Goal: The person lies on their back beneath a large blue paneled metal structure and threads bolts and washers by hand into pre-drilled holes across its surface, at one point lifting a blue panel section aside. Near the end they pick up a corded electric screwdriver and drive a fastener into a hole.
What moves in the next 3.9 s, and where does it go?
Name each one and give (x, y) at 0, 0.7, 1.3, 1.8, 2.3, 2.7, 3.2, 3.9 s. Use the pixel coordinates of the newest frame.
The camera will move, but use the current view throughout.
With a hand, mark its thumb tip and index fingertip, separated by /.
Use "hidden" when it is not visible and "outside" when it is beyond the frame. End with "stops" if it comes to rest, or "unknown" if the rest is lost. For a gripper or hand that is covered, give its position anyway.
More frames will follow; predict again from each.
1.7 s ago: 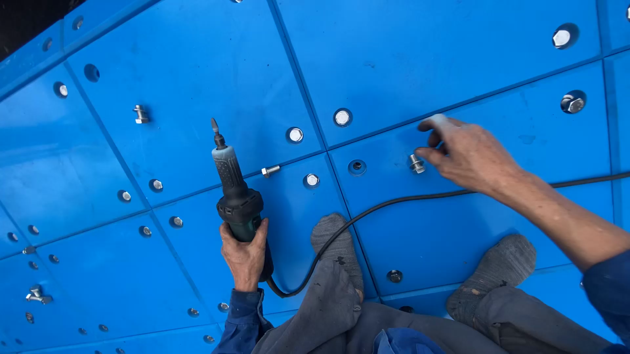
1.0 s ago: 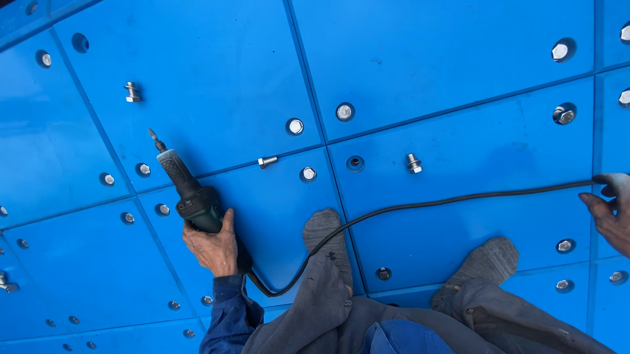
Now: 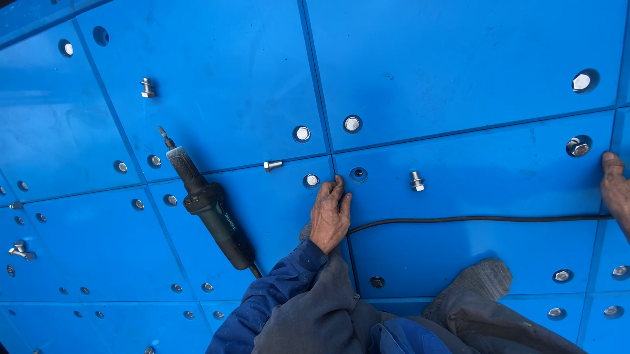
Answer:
left hand: (349, 198)/(341, 179) (349, 197)/(341, 176) (360, 200)/(346, 177) (368, 188)/(350, 172) (367, 185)/(354, 172) (367, 184)/(355, 171) (473, 177)/(464, 161) (577, 153)/(578, 142)
right hand: (603, 160)/(609, 158) (595, 166)/(620, 149) (572, 296)/(580, 294) (562, 285)/(574, 279) (559, 281)/(568, 279) (550, 279)/(562, 284) (550, 287)/(565, 289) (565, 298)/(571, 289)

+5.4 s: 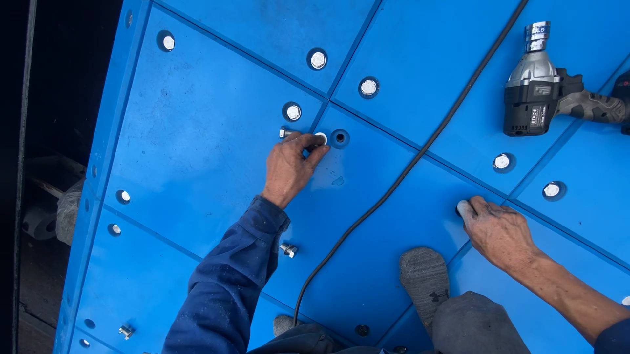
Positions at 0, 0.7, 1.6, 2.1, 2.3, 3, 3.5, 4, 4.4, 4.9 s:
hex bolt with washer: (288, 250) (288, 250) (240, 208) (231, 205) stops
flat metal washer: (321, 139) (264, 162) stops
left hand: (327, 151)/(322, 143) (313, 183)/(305, 174) (252, 217)/(241, 204) (341, 209)/(334, 199) (367, 221)/(363, 209) (306, 214)/(300, 204) (245, 259)/(238, 251) (241, 289)/(235, 284) (244, 293)/(240, 286) (258, 293)/(255, 281)
right hand: (469, 219)/(473, 210) (467, 220)/(475, 212) (457, 221)/(476, 223) (469, 223)/(465, 214) (457, 232)/(468, 220) (459, 232)/(470, 221) (459, 225)/(475, 217) (465, 223)/(479, 216) (461, 213)/(474, 205) (455, 229)/(459, 209)

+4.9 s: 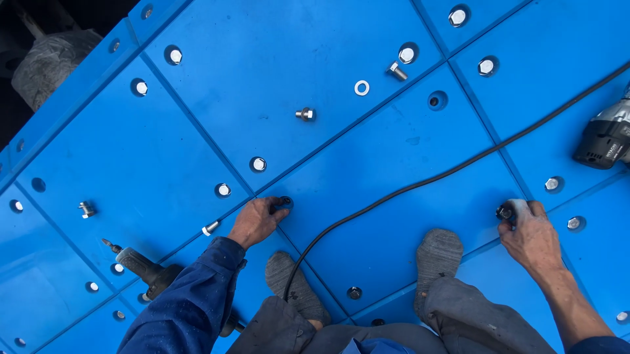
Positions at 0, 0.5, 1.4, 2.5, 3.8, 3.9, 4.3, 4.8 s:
silver hex bolt: (504, 211) (499, 206) (549, 183) (568, 167) stops
flat metal washer: hidden hidden (509, 205) (597, 234) (578, 235) stops
left hand: (286, 214)/(280, 204) (293, 205)/(286, 199) (298, 199)/(292, 201) (291, 190)/(285, 198) (289, 189)/(280, 192) (284, 201)/(277, 184) (277, 183)/(275, 195) (287, 181)/(282, 200)
right hand: (503, 221)/(512, 206) (503, 213)/(515, 202) (563, 197)/(568, 196) (586, 233)/(593, 231) (487, 228)/(499, 209) (488, 230)/(498, 208) (496, 234)/(502, 208) (535, 214)/(544, 205)

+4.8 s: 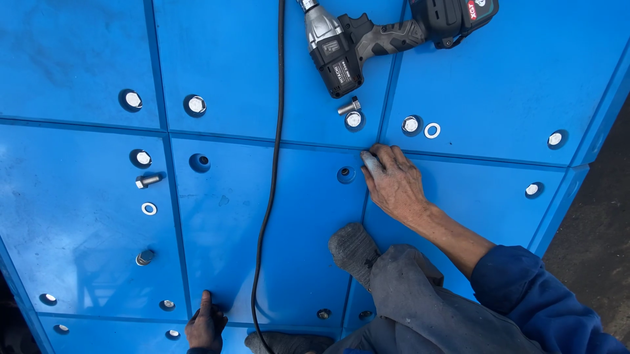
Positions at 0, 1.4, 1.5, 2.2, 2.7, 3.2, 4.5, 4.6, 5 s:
left hand: (205, 294)/(218, 305) (207, 294)/(219, 302) (208, 299)/(220, 302) (234, 344)/(228, 341) (235, 340)/(223, 338) (235, 337)/(229, 346) (240, 324)/(230, 328) stops
right hand: (366, 171)/(366, 155) (356, 171)/(371, 156) (361, 171)/(375, 157) (393, 137)/(405, 124) (390, 137)/(400, 125) (387, 151)/(396, 139) (328, 329)/(319, 322) (328, 333)/(320, 326) (333, 329)/(319, 326)

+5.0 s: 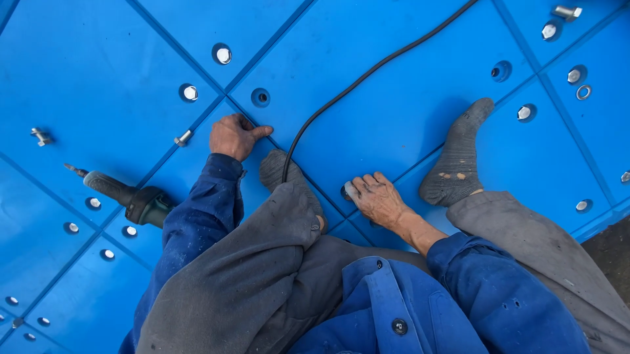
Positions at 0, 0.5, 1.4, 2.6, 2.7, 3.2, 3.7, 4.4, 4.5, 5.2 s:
silver hex bolt: (348, 192) hidden hidden hidden hidden hidden hidden hidden hidden (532, 80)
left hand: (270, 134)/(250, 136) (272, 134)/(252, 133) (275, 132)/(254, 130) (276, 96)/(271, 96) (275, 96)/(272, 96) (275, 98)/(269, 98) (279, 105)/(262, 107) (313, 139)/(290, 119) (310, 141)/(301, 130) (280, 105)/(271, 95)
right hand: (358, 198)/(347, 187) (360, 196)/(346, 187) (355, 199)/(349, 188) (361, 203)/(360, 193) (356, 200)/(355, 191) (353, 201)/(354, 190) (355, 201)/(355, 193) (348, 202)/(345, 195) (352, 203)/(345, 192) (528, 89)/(541, 79)

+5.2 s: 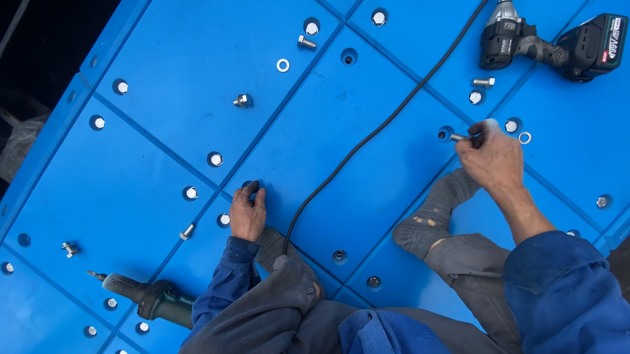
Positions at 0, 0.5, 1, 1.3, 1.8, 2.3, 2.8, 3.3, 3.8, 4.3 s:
blue rectangular panel: (345, 162) (345, 162) (345, 162) (345, 162) (345, 162) (335, 165) (297, 122) (307, 138) (318, 142) (292, 138)
silver hex bolt: (462, 138) (483, 144) (501, 149) stops
black power cord: (369, 138) (369, 138) (401, 183) (425, 164) (378, 137) stops
left hand: (263, 190)/(256, 182) (259, 185)/(249, 184) (251, 180)/(251, 181) (252, 185)/(250, 185) (251, 185)/(250, 187) (251, 180)/(250, 184) (205, 161)/(197, 166) (216, 171)/(210, 172) (223, 200)/(232, 202) (146, 176)/(155, 179)
right hand: (458, 146)/(468, 136) (479, 139)/(485, 131) (378, 169)/(392, 164) (420, 148)/(430, 145) (342, 85)/(337, 64) (321, 66)/(326, 48) outside (279, 27)/(293, 11) (325, 11)/(348, 17) outside/(431, 11)

